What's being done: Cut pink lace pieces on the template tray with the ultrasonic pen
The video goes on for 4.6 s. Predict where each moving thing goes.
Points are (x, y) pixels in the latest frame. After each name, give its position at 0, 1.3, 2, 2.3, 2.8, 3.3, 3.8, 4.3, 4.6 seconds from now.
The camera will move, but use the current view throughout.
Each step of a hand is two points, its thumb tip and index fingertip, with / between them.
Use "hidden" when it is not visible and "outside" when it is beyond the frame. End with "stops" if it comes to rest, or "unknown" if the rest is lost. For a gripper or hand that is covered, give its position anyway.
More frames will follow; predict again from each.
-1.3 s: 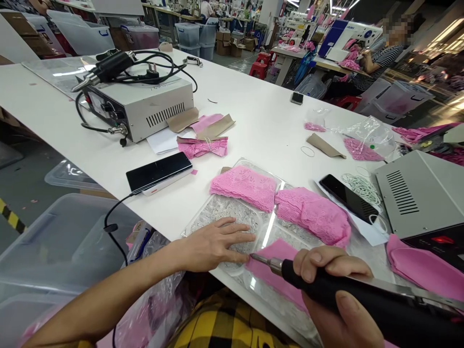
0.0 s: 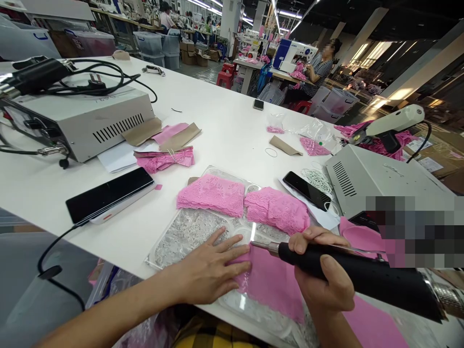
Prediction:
black ultrasonic cutting pen: (357, 274) (335, 277) (322, 281) (317, 282) (412, 285) (438, 306) (394, 287) (388, 284) (414, 287)
left hand: (241, 285)/(253, 265) (214, 298)/(229, 287) (207, 298)/(224, 291) (208, 297)/(225, 290) (222, 273)/(240, 270) (246, 265)/(259, 256) stops
right hand: (323, 256)/(318, 245) (321, 266)/(314, 255) (309, 271)/(302, 258) (302, 273)/(296, 260) (375, 264)/(373, 251) (410, 288)/(398, 272) (361, 270)/(357, 257) (352, 265)/(351, 258) (389, 272)/(380, 262)

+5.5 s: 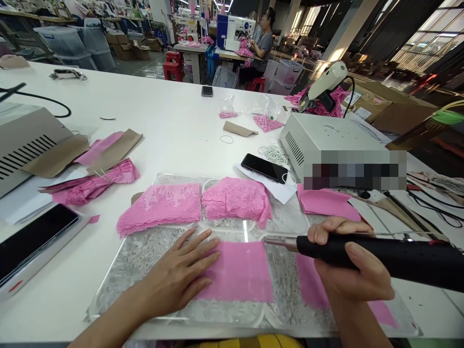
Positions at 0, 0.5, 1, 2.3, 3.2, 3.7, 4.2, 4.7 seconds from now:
black ultrasonic cutting pen: (371, 254) (382, 263) (404, 270) (392, 263) (408, 275) (413, 274) (417, 285) (422, 289)
left hand: (208, 274)/(223, 254) (259, 279)/(261, 274) (268, 285)/(270, 259) (262, 284)/(270, 259) (260, 285)/(268, 264) (261, 285)/(264, 266) (265, 286)/(264, 271) (268, 286)/(263, 273)
right hand: (345, 243)/(339, 235) (361, 255)/(355, 243) (362, 256)/(357, 242) (352, 250)/(347, 238) (374, 266)/(362, 252) (376, 265)/(366, 254) (399, 286)/(377, 270) (393, 287)/(374, 275)

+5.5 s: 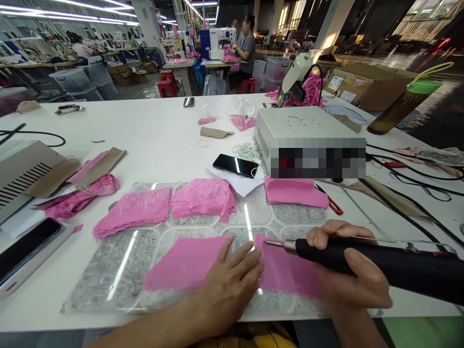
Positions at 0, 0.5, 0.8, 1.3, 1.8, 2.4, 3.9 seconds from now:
black ultrasonic cutting pen: (370, 262) (363, 258) (359, 255) (354, 253) (352, 252) (352, 253) (357, 271)
left hand: (256, 280)/(263, 268) (258, 277)/(266, 261) (259, 278)/(267, 260) (260, 276)/(267, 259) (261, 274)/(267, 259) (260, 275)/(268, 260) (258, 307)/(265, 291)
right hand: (344, 249)/(340, 237) (332, 245)/(330, 232) (328, 242)/(325, 231) (325, 242)/(321, 229) (324, 242)/(321, 228) (318, 240)/(317, 234) (343, 267)/(329, 252)

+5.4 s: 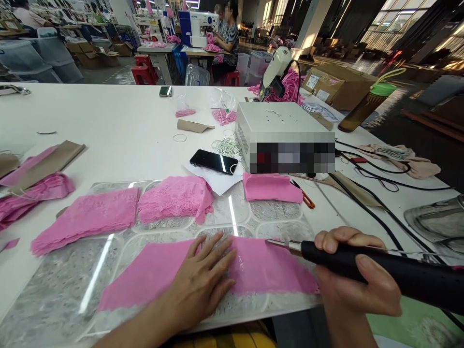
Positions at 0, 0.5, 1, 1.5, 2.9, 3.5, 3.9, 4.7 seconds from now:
black ultrasonic cutting pen: (373, 268) (374, 268) (403, 277) (401, 273) (428, 297) (463, 322) (463, 323) outside
left hand: (229, 274)/(238, 253) (227, 275)/(237, 252) (227, 275)/(241, 254) (227, 275)/(239, 253) (229, 282)/(246, 264) stops
right hand: (358, 259)/(353, 247) (346, 255)/(342, 245) (381, 263)/(377, 250) (370, 257)/(367, 247) (410, 279)/(399, 263) (459, 302)/(437, 283) (448, 303)/(429, 283) outside/(453, 301)

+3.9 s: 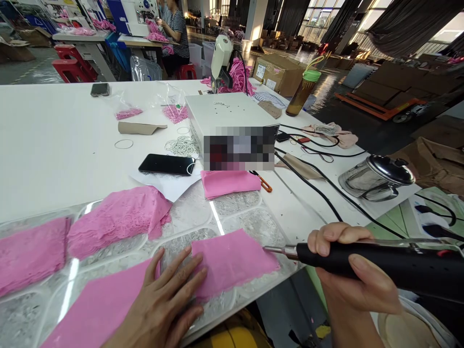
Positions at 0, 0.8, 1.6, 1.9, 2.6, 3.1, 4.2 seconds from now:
black ultrasonic cutting pen: (373, 264) (388, 274) hidden hidden (308, 295) hidden hidden
pink lace fabric panel: (100, 309) (100, 309) (100, 309) (100, 309) (100, 309) (100, 309) (113, 314)
pink lace fabric panel: (229, 262) (229, 262) (225, 250) (229, 248) (159, 295) (119, 317) (116, 305)
left hand: (196, 295)/(211, 271) (195, 296)/(210, 270) (282, 285)/(267, 270) (265, 266)/(261, 261) (97, 293)/(103, 301) outside outside
right hand: (356, 258)/(345, 244) (377, 270)/(361, 253) unknown

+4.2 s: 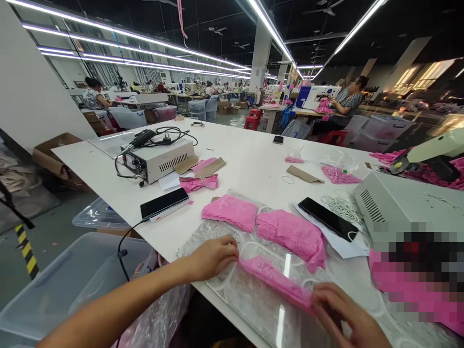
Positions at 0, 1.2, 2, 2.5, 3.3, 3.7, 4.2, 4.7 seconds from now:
sheer pink lace piece: hidden (298, 233) (292, 230) (288, 228) (297, 232) (304, 239) (305, 224) (313, 269)
left hand: (236, 254)/(238, 260) (286, 235)/(287, 229) (279, 217)/(278, 217) (282, 220)/(280, 220) (276, 217)/(273, 210) (314, 217)/(309, 218) (286, 195)/(285, 198) (281, 232)/(272, 238)

